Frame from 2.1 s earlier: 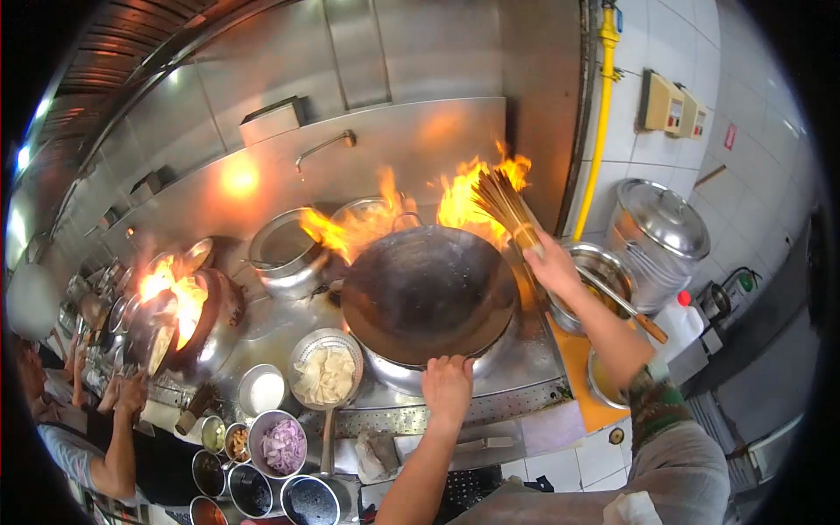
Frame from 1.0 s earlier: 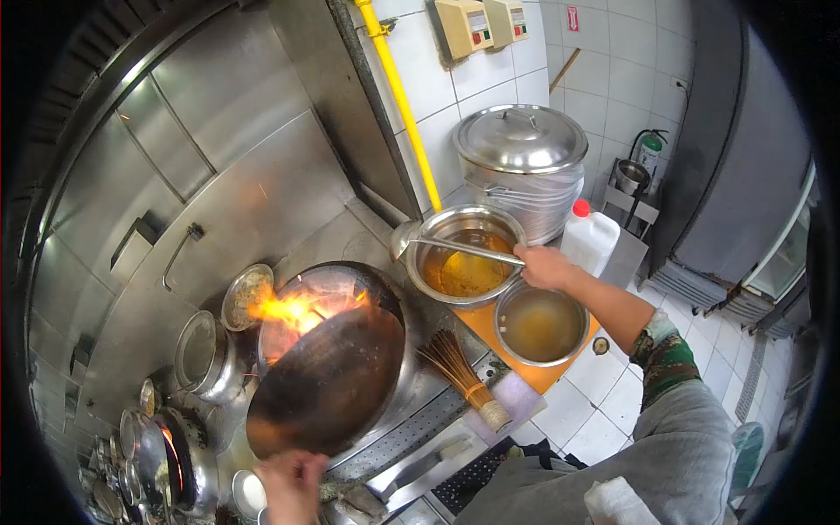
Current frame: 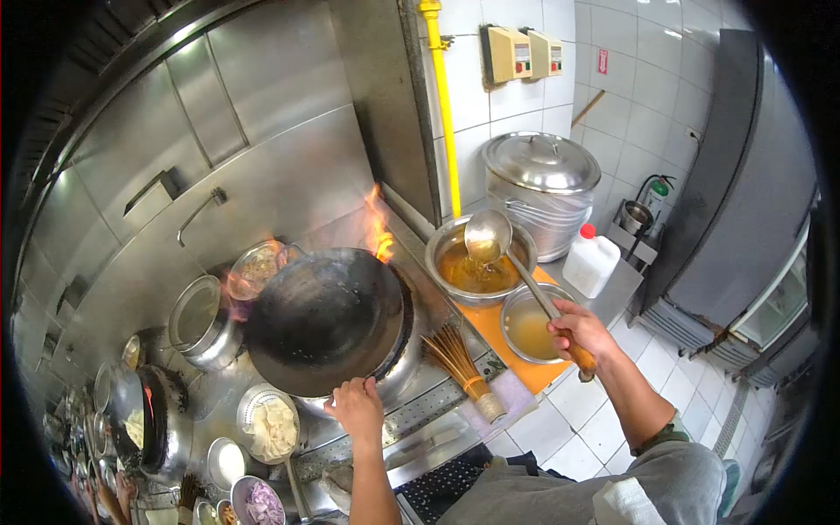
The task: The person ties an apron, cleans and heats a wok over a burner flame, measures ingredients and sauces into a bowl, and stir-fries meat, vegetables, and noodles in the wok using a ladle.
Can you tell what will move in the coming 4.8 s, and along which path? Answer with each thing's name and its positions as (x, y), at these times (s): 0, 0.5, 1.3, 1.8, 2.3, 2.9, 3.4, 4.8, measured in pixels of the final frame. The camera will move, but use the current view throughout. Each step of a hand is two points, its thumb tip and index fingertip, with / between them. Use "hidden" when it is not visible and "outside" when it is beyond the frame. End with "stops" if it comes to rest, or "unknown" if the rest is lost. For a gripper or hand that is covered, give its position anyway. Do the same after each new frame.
long steel ladle with wooden grip: (525, 282) (428, 316) (478, 253) (478, 275) (478, 275) (478, 275) (478, 275) hidden
handful of chopped red onion: hidden hidden hidden hidden (271, 492) (249, 472) (313, 332) hidden
left hand: (370, 382)/(364, 384) (375, 381)/(369, 386) (375, 387)/(349, 376) outside outside outside outside unknown
right hand: (555, 325)/(550, 305) (482, 353)/(466, 332) (547, 284)/(522, 263) (303, 486)/(284, 477) (274, 501)/(258, 493) (241, 484)/(234, 475) (299, 338)/(290, 325) (292, 388)/(298, 386)

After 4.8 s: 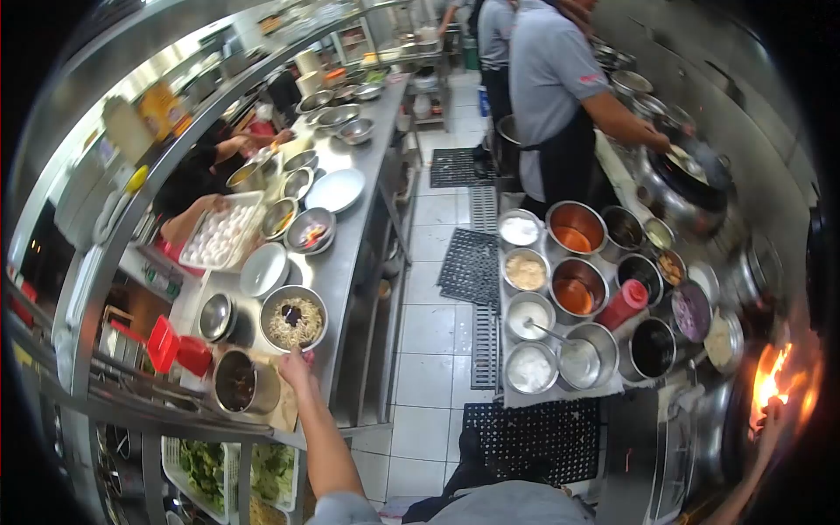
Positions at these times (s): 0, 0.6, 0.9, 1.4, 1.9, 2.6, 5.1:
steel bowl for sliced vegetables and sauce: (293, 319) (776, 378) hidden (783, 417) (778, 403) (570, 263) (253, 321)
left hand: (298, 346)/(297, 350) (740, 376)/(738, 379) (773, 391)/(774, 388) (766, 402)/(767, 396) (762, 392)/(766, 387) (552, 311)/(549, 309) unknown

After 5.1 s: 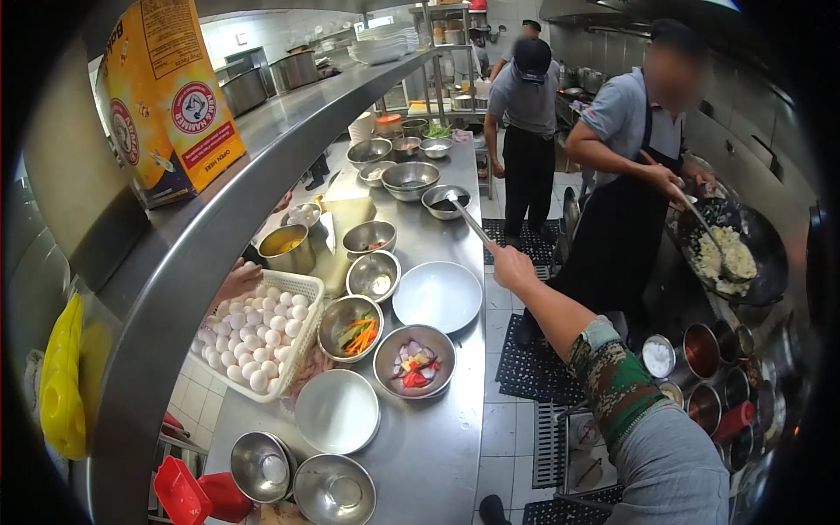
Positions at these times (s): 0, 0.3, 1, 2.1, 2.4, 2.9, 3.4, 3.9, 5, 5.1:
long steel ladle with wooden grip: hidden (497, 247) (517, 288) (537, 283) (646, 305) hidden hidden hidden hidden hidden
steel bowl for meat: (445, 201) (469, 218) (474, 249) (449, 238) (472, 240) (777, 358) hidden hidden (433, 509) (372, 480)

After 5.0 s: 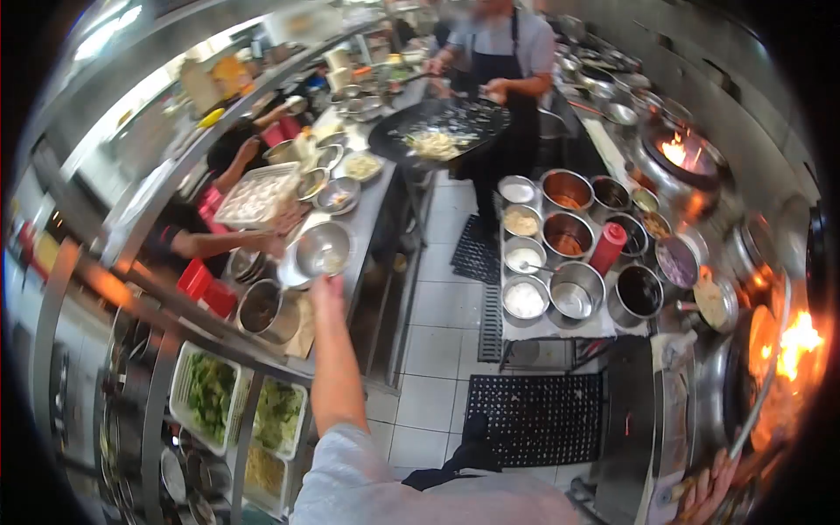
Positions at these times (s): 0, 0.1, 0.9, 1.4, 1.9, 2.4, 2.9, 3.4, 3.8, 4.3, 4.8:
long steel ladle with wooden grip: (772, 361) (746, 340) (588, 278) (609, 265) (779, 368) (759, 464) (764, 443) hidden (765, 451) (770, 435) (770, 428)
steel bowl for meat: (322, 251) (303, 253) (311, 246) hidden hidden hidden hidden hidden hidden hidden hidden
left hand: (322, 273)/(323, 272) (322, 275)/(322, 273) (417, 359)/(419, 359) (452, 329)/(454, 327) (674, 375)/(686, 357) (748, 411)/(748, 403) (746, 403)/(744, 397) (741, 393)/(742, 387) (730, 403)/(735, 397) (731, 411)/(731, 404) (742, 406)/(741, 399)
right hand: (726, 462)/(742, 428) (715, 444)/(731, 418) (589, 335)/(599, 313) (632, 324)/(625, 310) (758, 433)/(763, 410) unknown

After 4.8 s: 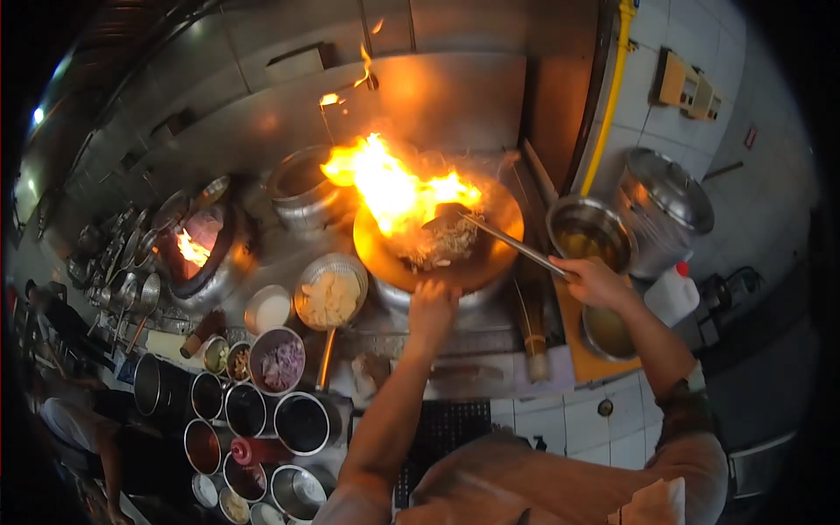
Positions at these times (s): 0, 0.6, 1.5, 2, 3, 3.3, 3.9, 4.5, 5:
large black wok: (438, 232) (436, 239) (433, 240) (440, 262) (436, 241) (436, 230) (437, 256) (438, 233) (436, 229)
long steel ladle with wooden grip: (505, 239) (524, 250) (552, 235) (544, 240) (516, 234) (501, 253) (514, 250) (514, 253) (490, 239)
left hand: (460, 294)/(451, 294) (460, 298)/(451, 298) (452, 307)/(440, 307) (456, 331)/(448, 328) (454, 305)/(445, 301) (450, 286)/(443, 282) (461, 333)/(452, 332) (458, 299)/(451, 293) (452, 299)/(441, 275)
right hand: (580, 285)/(558, 257) (609, 282)/(583, 253) (635, 275)/(613, 251) (629, 283)/(606, 256) (592, 300)/(575, 267) (567, 288)/(546, 259) (605, 290)/(585, 267) (598, 282)/(572, 261) (550, 300)/(539, 269)

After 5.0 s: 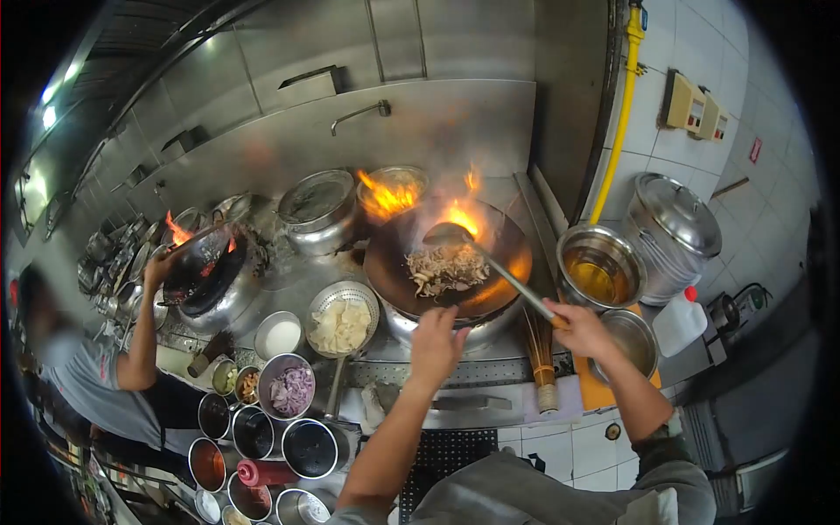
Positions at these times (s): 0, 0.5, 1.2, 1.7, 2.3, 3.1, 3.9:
long steel ladle with wooden grip: (501, 273) (500, 263) (522, 252) (543, 266) (471, 285) (273, 441) (285, 423)
perforated steel strainer with handle: (341, 320) (343, 322) (334, 295) (440, 236) (321, 297) (333, 324) (337, 318)
left hand: (463, 332)/(453, 309) (346, 392)/(347, 395) (349, 413)/(342, 403) (411, 311)/(408, 301) (333, 386)/(333, 386) (337, 419)/(320, 412) (367, 456)/(354, 443)
right hand: (560, 333)/(550, 302) (558, 319)/(543, 289) (572, 346)/(565, 313) (573, 332)/(558, 322) (545, 357)/(519, 343) (347, 462)/(329, 438) (370, 442)/(350, 430)

